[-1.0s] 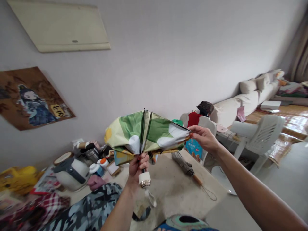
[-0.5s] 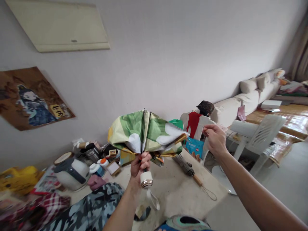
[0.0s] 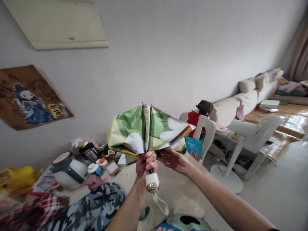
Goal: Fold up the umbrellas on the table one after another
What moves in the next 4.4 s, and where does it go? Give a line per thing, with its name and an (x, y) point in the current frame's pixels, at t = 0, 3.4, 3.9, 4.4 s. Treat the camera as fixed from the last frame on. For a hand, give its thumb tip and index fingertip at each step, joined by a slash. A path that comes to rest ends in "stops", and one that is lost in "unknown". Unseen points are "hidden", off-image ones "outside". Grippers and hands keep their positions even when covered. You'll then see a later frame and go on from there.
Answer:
green and yellow floral folding umbrella: (147, 133) (141, 168) (143, 168) (142, 153)
right hand: (168, 150)/(164, 154) (168, 172)/(165, 168) (162, 197)/(157, 186) (179, 184)/(169, 156)

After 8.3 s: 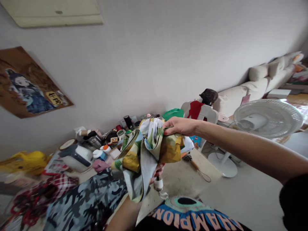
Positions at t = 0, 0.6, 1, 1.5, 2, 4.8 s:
green and yellow floral folding umbrella: (150, 148) (144, 145) (145, 144) (142, 146) (142, 149) (116, 165)
left hand: (165, 166)/(159, 167) (159, 157)/(155, 159) (162, 155)/(158, 157) (157, 158)/(152, 160) (157, 162)/(151, 164) unknown
right hand: (163, 135)/(165, 135) (172, 137)/(173, 129) (169, 149)/(165, 147) (187, 140)/(194, 141) (186, 133)/(187, 130) outside/(140, 202)

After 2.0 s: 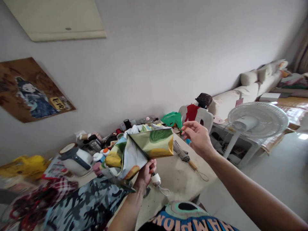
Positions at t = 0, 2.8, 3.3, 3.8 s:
green and yellow floral folding umbrella: (142, 149) (119, 162) (112, 166) (130, 160)
right hand: (181, 131)/(182, 129) (146, 219)/(141, 195) outside/(134, 221) (138, 145)/(138, 147)

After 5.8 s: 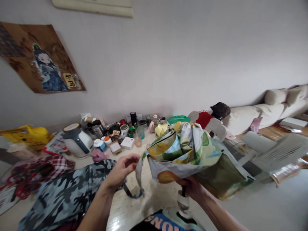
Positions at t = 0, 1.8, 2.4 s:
green and yellow floral folding umbrella: (188, 157) (181, 156) (179, 159)
left hand: (138, 165)/(142, 161) (152, 190)/(150, 192) (156, 172)/(151, 167)
right hand: (182, 172)/(185, 179) (171, 177)/(180, 182) (169, 177)/(175, 178)

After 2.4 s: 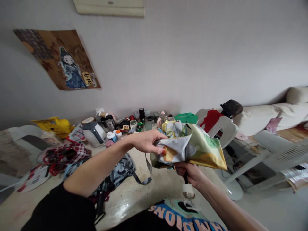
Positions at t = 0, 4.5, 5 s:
green and yellow floral folding umbrella: (187, 148) (192, 155) (190, 152)
left hand: (166, 154)/(162, 151) (170, 143)/(174, 129) (183, 143)/(190, 130)

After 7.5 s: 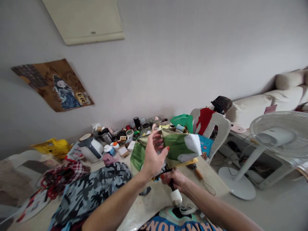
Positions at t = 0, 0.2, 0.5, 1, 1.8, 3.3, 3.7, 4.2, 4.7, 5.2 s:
green and yellow floral folding umbrella: (165, 149) (165, 148) (164, 147) (170, 148) (165, 145) (142, 149) (144, 150) (144, 148) (145, 147) (149, 147)
left hand: (169, 148)/(160, 133) (171, 154)/(168, 148) (171, 152)/(169, 152) (174, 161)/(177, 166) (160, 167)/(168, 170) (149, 163)/(152, 169) (148, 163)/(155, 168) (150, 159)/(153, 164) (154, 161)/(157, 164) (150, 158)/(155, 159)
right hand: (163, 179)/(165, 174) (163, 177)/(167, 173) (160, 174)/(165, 172) (164, 171)/(170, 171) (160, 175)/(161, 176) (163, 158)/(160, 152) (156, 146)/(159, 149) (150, 146)/(152, 146) (155, 141)/(153, 132) (162, 156)/(165, 160)

